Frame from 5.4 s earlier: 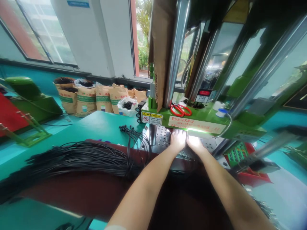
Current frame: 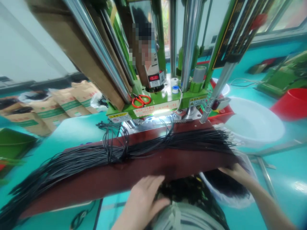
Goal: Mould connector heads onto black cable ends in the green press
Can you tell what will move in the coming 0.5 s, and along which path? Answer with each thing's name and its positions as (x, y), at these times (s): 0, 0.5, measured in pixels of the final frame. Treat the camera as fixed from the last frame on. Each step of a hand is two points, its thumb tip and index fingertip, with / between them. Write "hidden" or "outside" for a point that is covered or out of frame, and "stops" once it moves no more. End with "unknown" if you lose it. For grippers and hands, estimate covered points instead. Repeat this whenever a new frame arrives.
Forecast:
left hand: (163, 199)/(163, 178) (188, 139)/(182, 136)
right hand: (219, 165)/(218, 163) (225, 173)/(224, 163)

